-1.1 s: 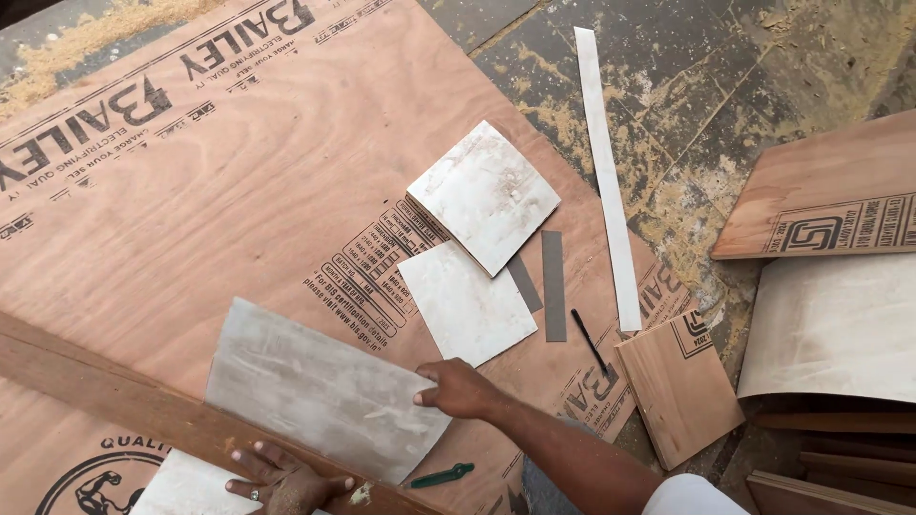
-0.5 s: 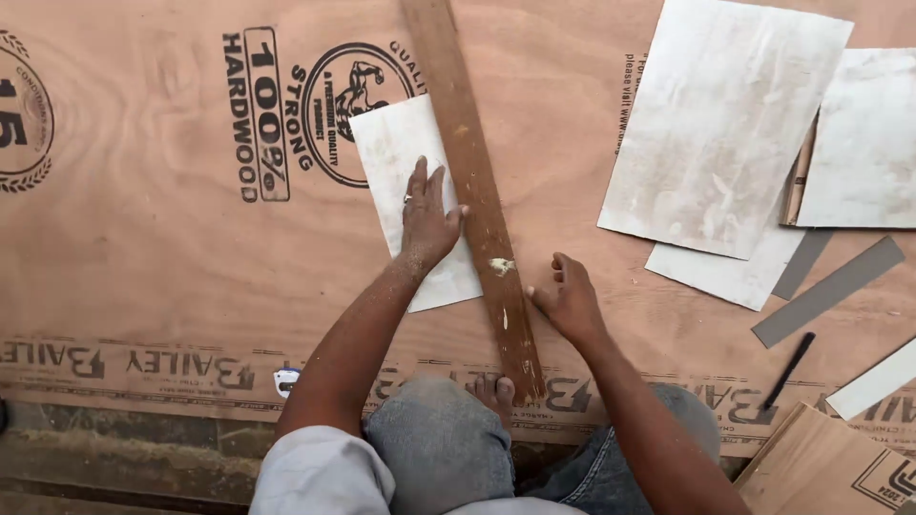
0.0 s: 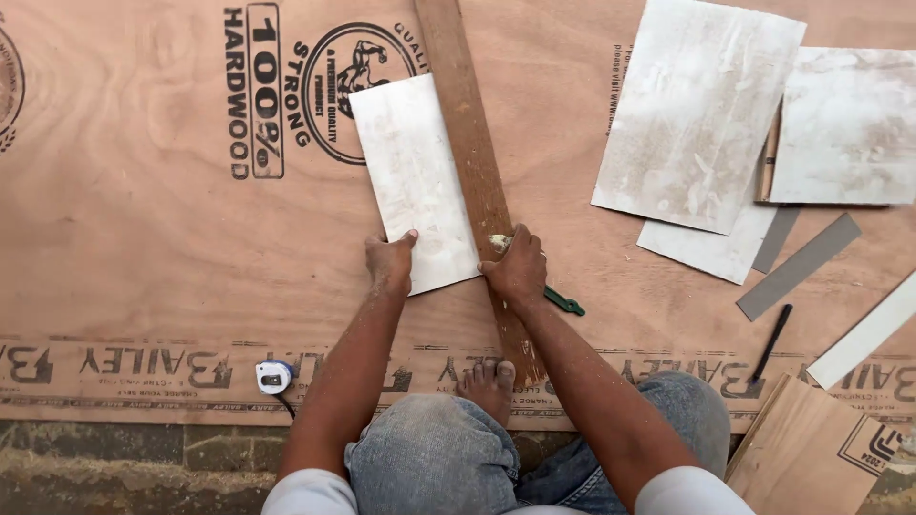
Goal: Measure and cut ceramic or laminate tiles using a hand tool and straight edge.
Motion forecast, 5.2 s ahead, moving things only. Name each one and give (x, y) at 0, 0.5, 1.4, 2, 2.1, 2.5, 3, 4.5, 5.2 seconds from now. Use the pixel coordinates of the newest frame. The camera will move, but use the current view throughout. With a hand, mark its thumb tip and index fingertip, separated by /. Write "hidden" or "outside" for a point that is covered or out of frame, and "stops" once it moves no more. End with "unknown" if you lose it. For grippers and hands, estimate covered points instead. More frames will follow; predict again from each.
wide white marbled laminate sheet: (698, 112) (698, 112) (722, 106) (642, 131) (655, 134) (632, 156) (565, 152) (449, 191) (440, 156)
narrow white marbled laminate sheet: (415, 183) (269, 190) (231, 197) stops
long wooden straight edge: (471, 150) (491, 138) (491, 138) (491, 138) (491, 138) (491, 138) (491, 138) (592, 139) (473, 147)
green hand cutter: (561, 300) (561, 300) (561, 300) (561, 300) (561, 300) (561, 300) hidden (664, 259) (523, 281)
left hand: (414, 233)/(389, 236) (309, 259)/(264, 272) (544, 230)/(475, 204) (515, 258)/(459, 235) (528, 262)/(476, 238) (478, 226)/(479, 227) (439, 237)/(456, 221) (430, 130)/(429, 123) (468, 171)/(445, 130)
right hand: (478, 268)/(519, 230) (591, 219)/(635, 206) (702, 202)/(700, 204) (671, 232)/(685, 223) (688, 239)/(698, 228) (689, 273)/(690, 263) (635, 254)/(629, 241) (627, 306)/(670, 254) (506, 307)/(539, 263)

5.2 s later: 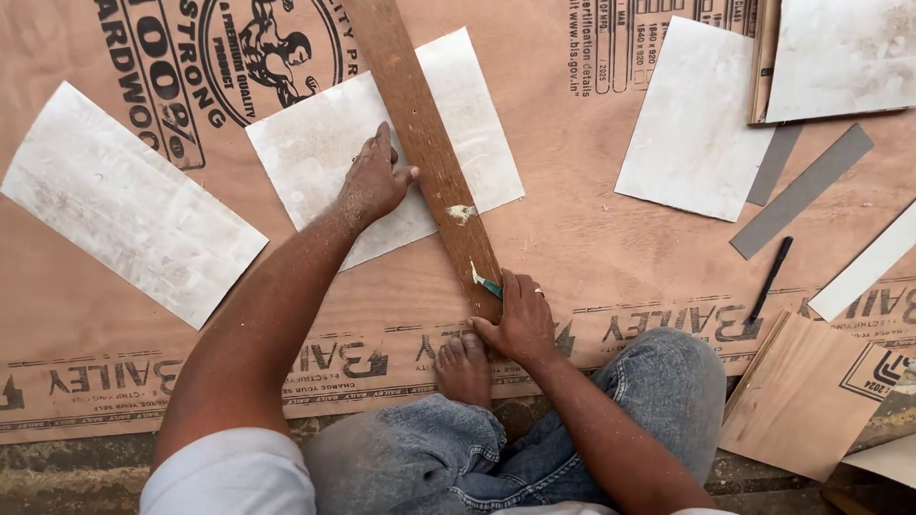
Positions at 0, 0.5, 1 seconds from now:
long wooden straight edge: (422, 132) (424, 141) (428, 153)

